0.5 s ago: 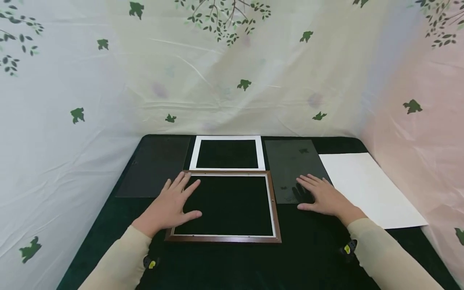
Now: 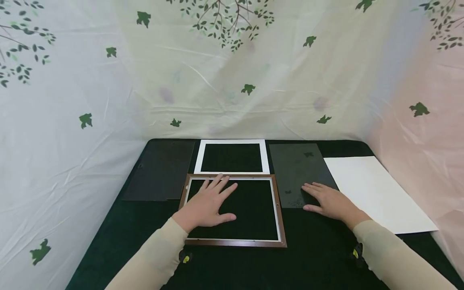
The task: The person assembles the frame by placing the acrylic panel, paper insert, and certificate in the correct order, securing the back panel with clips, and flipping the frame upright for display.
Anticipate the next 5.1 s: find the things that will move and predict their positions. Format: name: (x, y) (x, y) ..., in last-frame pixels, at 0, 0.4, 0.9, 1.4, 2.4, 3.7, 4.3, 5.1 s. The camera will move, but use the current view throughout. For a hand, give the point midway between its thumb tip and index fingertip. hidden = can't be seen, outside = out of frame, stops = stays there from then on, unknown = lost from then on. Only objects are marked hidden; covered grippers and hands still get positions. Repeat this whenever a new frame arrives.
clear acrylic panel: (303, 174) (303, 174) (303, 174) (305, 174) (304, 170) (281, 175) (275, 178) (270, 177)
left hand: (237, 200) (257, 203) (275, 200) (285, 199) (286, 188) (259, 182) (238, 184) (220, 176)
right hand: (304, 198) (304, 200) (303, 201) (304, 200) (301, 201) (302, 185) (307, 170) (325, 164)

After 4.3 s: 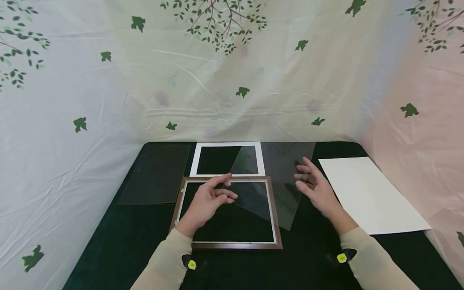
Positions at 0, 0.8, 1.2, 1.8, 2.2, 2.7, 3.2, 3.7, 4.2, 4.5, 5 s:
clear acrylic panel: (270, 180) (265, 178) (253, 188) (242, 196) (239, 196) (241, 201) (236, 203) (229, 208) (227, 211) stops
left hand: (232, 186) (215, 177) (201, 175) (201, 183) (198, 181) (199, 184) (198, 192) (196, 205) (195, 205) (196, 207) (199, 211)
right hand: (301, 171) (318, 165) (307, 175) (292, 190) (292, 192) (286, 194) (274, 196) (266, 201) (264, 201) stops

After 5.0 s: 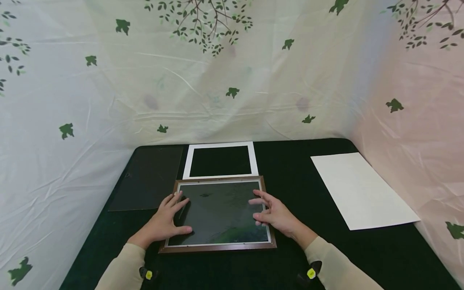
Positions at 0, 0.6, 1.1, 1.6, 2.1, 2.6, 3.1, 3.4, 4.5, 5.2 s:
right hand: (254, 202) (255, 203) (254, 206) (254, 207) (254, 210) (254, 209) (262, 185) (261, 174) (250, 169) (249, 165)

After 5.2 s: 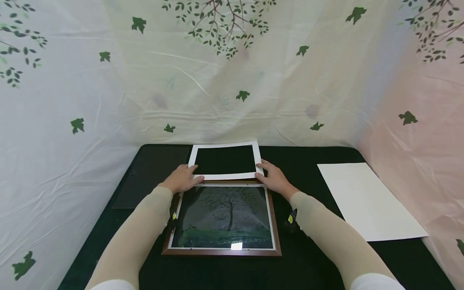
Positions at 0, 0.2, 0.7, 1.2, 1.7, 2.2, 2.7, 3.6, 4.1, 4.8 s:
white paper mat insert: (225, 160) (226, 159) (227, 154) (229, 156) (233, 174) (234, 184) (233, 197) (230, 212) (228, 213) (223, 214)
left hand: (201, 171) (200, 171) (198, 170) (199, 180) (195, 195) (195, 200) (193, 199) unknown
right hand: (256, 169) (257, 168) (260, 166) (268, 168) (276, 169) (278, 174) (276, 183) (271, 194) (269, 196) (266, 198)

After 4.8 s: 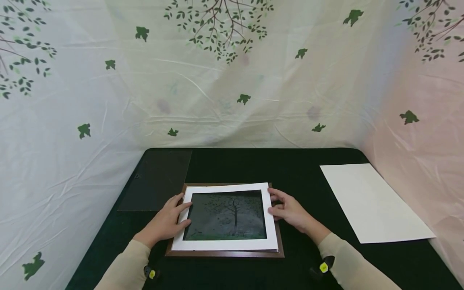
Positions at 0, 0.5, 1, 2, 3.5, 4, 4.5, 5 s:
brown wooden picture frame: (226, 218) (226, 218) (226, 219) (228, 216) (243, 192) stops
clear acrylic panel: (226, 218) (226, 218) (226, 218) (229, 215) (242, 190) stops
white paper mat insert: (225, 216) (226, 217) (226, 217) (228, 215) (242, 192) stops
left hand: (192, 212) (191, 212) (191, 215) (194, 213) (209, 193) (217, 198) (231, 202) (273, 200)
right hand: (267, 199) (269, 207) (267, 211) (270, 208) (293, 188) (338, 206) (349, 208) (354, 214)

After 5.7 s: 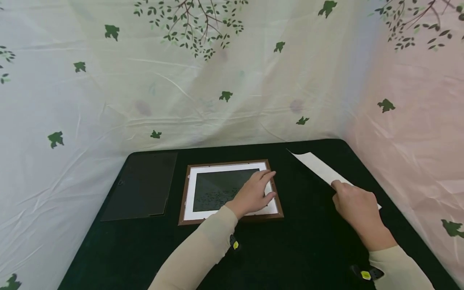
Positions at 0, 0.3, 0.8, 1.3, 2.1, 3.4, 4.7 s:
red-bordered certificate with white back: (332, 177) (302, 176) (292, 177) (279, 173) (225, 171) (231, 150) (225, 161)
left hand: (275, 182) (261, 163) (250, 158) (233, 165) (183, 175) (193, 166) (215, 155)
right hand: (336, 191) (326, 184) (322, 177) (309, 159) (271, 149) (259, 155) (226, 184)

